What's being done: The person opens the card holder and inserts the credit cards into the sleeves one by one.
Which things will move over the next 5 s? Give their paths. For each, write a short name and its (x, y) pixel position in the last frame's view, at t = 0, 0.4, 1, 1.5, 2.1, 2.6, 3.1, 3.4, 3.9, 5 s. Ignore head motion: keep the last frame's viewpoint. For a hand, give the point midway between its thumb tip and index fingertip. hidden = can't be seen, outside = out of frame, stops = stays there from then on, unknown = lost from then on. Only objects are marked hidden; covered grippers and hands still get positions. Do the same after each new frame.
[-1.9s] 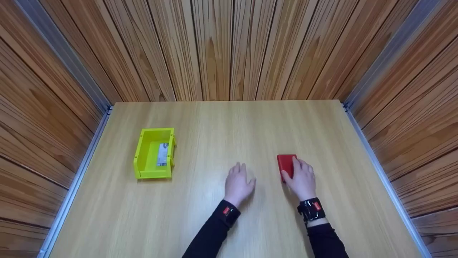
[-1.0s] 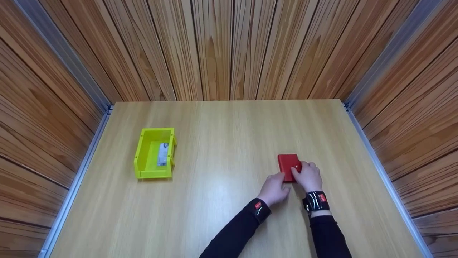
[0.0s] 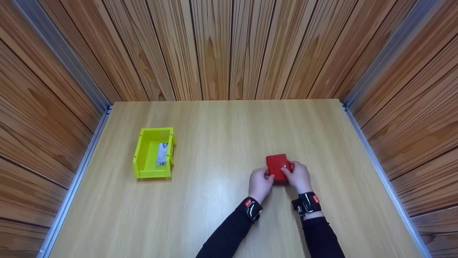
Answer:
red card holder: (278, 168) (265, 166) (245, 163) (239, 163) stops
left hand: (275, 175) (260, 170) (240, 166) (233, 164) stops
right hand: (290, 166) (277, 165) (257, 163) (250, 163) stops

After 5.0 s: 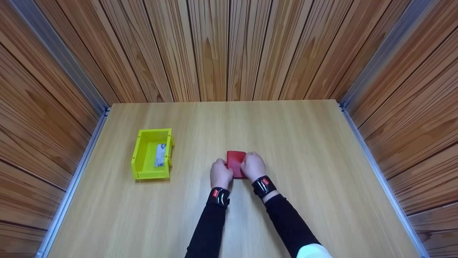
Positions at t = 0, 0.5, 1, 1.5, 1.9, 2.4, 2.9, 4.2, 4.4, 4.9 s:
right hand: (248, 164) (249, 163) (250, 164) (250, 164) (251, 164) (251, 164) (254, 163) (259, 161) stops

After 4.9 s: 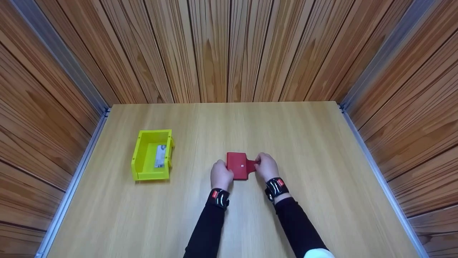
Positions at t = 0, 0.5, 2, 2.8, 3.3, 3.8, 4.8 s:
left hand: (232, 170) (232, 169) (249, 165) (248, 167) (245, 166) (239, 165) (217, 165)

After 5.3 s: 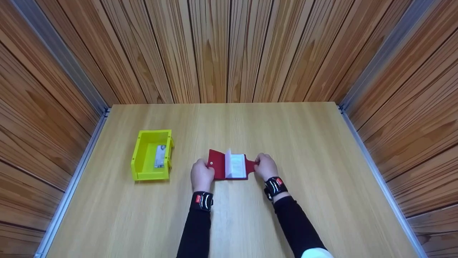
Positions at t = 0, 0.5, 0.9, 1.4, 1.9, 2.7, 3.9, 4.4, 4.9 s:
right hand: (260, 166) (260, 166) (260, 166) (260, 165) (258, 164) (233, 163) (222, 177) stops

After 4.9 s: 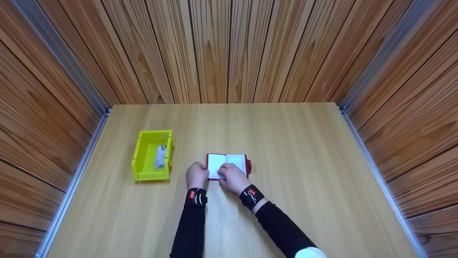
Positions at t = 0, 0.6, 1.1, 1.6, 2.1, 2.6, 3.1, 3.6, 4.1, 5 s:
right hand: (223, 177) (241, 160) (245, 162) (244, 161) (244, 162) (240, 163) (239, 164) (238, 166) (234, 168) (229, 166)

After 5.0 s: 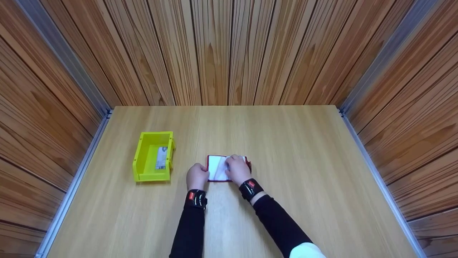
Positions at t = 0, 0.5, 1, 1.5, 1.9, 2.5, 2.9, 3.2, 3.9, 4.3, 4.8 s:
right hand: (230, 168) (225, 166) (223, 165) (223, 166) (223, 166) (223, 166) (224, 166) (227, 162) (241, 165) (243, 166) (244, 168)

